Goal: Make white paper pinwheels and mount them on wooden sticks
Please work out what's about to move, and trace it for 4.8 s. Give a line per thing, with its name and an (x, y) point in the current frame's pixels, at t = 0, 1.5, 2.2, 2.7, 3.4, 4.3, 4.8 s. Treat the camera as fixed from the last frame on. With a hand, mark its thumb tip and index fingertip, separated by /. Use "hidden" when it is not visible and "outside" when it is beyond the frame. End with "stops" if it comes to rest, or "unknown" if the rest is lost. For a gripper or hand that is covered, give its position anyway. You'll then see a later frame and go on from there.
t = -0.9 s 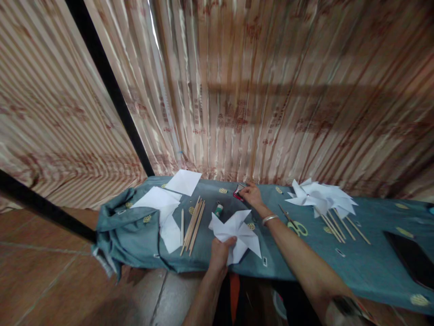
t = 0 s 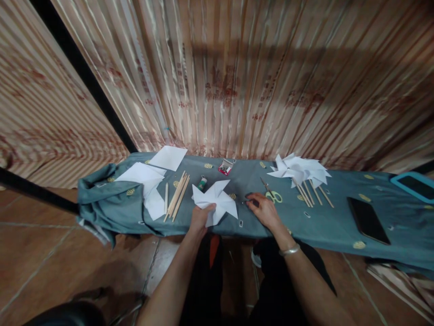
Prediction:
white paper pinwheel: (216, 203) (235, 203) (236, 205) (236, 205) (233, 207) (234, 217) (231, 214)
small metal thumbtack: (245, 200) (242, 208) (244, 210) (244, 211) (240, 212) (235, 219) hidden
left hand: (218, 205)/(214, 202) (244, 208)/(238, 202) (246, 210)/(240, 205) (245, 212)/(240, 206) (242, 215)/(237, 206) (239, 220)/(234, 214) (236, 217)/(229, 212)
right hand: (247, 203)/(245, 199) (244, 210)/(244, 212) (246, 211)/(244, 211) (245, 212)/(244, 213) (241, 214)/(241, 214) (237, 220)/(235, 218) (231, 217)/(230, 216)

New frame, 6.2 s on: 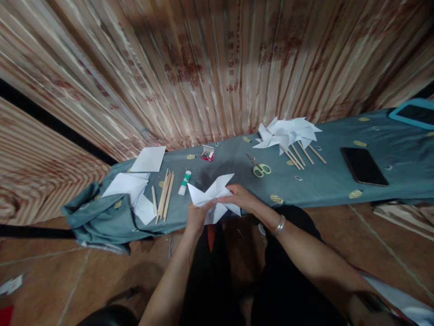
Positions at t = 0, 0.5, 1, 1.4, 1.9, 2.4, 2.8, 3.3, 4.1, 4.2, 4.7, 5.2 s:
white paper pinwheel: (214, 198) (215, 198) (214, 198) (214, 198) (212, 201) (216, 190) (215, 190) (217, 189) (231, 195) (232, 195) (233, 195) (236, 195)
wooden stick: hidden hidden hidden hidden hidden hidden hidden (168, 189) (220, 204) (221, 204) (224, 206) (224, 211)
left hand: (219, 200)/(213, 196) (219, 200)/(213, 196) (218, 201)/(213, 196) (217, 201)/(212, 196) (216, 204)/(213, 199) (171, 196)/(174, 193) (169, 195)/(170, 196) (166, 195)/(169, 194) (221, 206)/(219, 210) (223, 206)/(220, 209) (226, 208)/(221, 208) (227, 213)/(222, 209)
right hand: (216, 201)/(218, 199) (216, 202)/(218, 199) (217, 202)/(217, 198) (216, 202)/(215, 199) (214, 204)/(214, 202) (218, 191)/(218, 190) (217, 192)/(216, 189) (219, 191)/(219, 190) (234, 192)/(231, 193) (235, 192)/(231, 193) (237, 191)/(234, 189) (238, 193)/(237, 188)

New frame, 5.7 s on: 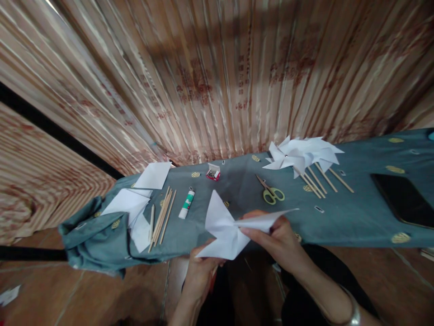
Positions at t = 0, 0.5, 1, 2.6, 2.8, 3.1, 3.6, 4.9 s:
white paper pinwheel: (235, 228) (228, 234) (229, 227) (227, 229) (227, 229) (228, 231) (229, 230) (230, 227)
wooden stick: (227, 271) (226, 295) (230, 277) (231, 282) (231, 282) (232, 284) (232, 284) (247, 270)
left hand: (227, 256)/(222, 254) (232, 274)/(229, 272) (236, 263)/(231, 259) (231, 269)/(239, 270) (232, 269)/(239, 271) (232, 272)/(240, 271) (233, 272)/(241, 271) (244, 256)/(256, 268)
right hand: (240, 229)/(238, 227) (227, 236)/(229, 231) (232, 228)/(234, 222) (232, 228)/(232, 224) (232, 228)/(234, 224) (230, 230)/(233, 224) (233, 231)/(235, 223) (234, 228)/(238, 223)

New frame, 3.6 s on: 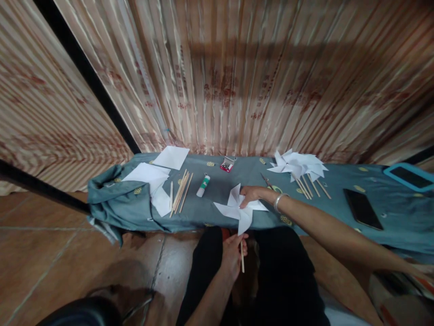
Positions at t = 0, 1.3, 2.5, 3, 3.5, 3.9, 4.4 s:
white paper pinwheel: (240, 208) (240, 207) (240, 207) (238, 205) (230, 187) (230, 169) (232, 166)
wooden stick: (242, 244) (254, 235) (242, 239) (241, 239) (230, 219) (229, 196) (231, 192)
small metal thumbtack: hidden hidden hidden hidden (230, 187) (230, 168) (233, 166)
left hand: (246, 233)/(248, 238) (254, 224)/(259, 236) (245, 240)/(246, 242) (244, 242)/(244, 241) (235, 223)/(233, 221) (234, 200)/(231, 199) (235, 196)/(233, 195)
right hand: (242, 211)/(243, 205) (242, 208)/(245, 206) (242, 209)/(241, 206) (239, 206)/(244, 204) (238, 183)/(233, 194) (252, 175)/(248, 179) (250, 172)/(248, 175)

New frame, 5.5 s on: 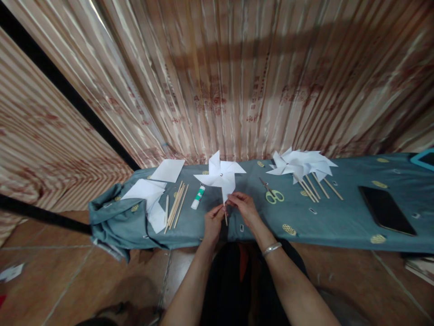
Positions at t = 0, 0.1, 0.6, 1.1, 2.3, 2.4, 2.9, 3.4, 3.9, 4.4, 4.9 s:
right hand: (226, 195)/(228, 198) (225, 196)/(227, 199) (251, 179)/(252, 179) (246, 182)/(247, 184) (226, 200)/(227, 204) (234, 192)/(236, 202) (251, 177)/(249, 179) (248, 182)/(250, 184) (239, 190)/(241, 194) (230, 198)/(233, 202) (225, 197)/(229, 207)

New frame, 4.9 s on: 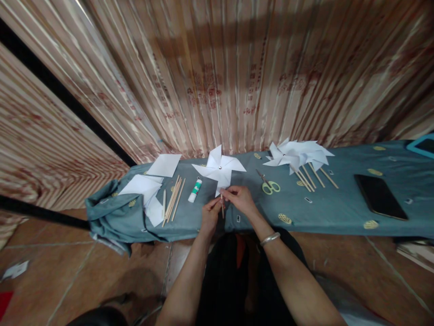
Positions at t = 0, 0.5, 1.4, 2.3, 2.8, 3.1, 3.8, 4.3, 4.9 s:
right hand: (220, 190)/(224, 199) (252, 170)/(251, 169) (239, 183)/(240, 187) (217, 198)/(219, 204) (250, 171)/(251, 170) (247, 169)/(245, 172) (237, 180)/(239, 187) (226, 188)/(229, 195) (224, 187)/(227, 196)

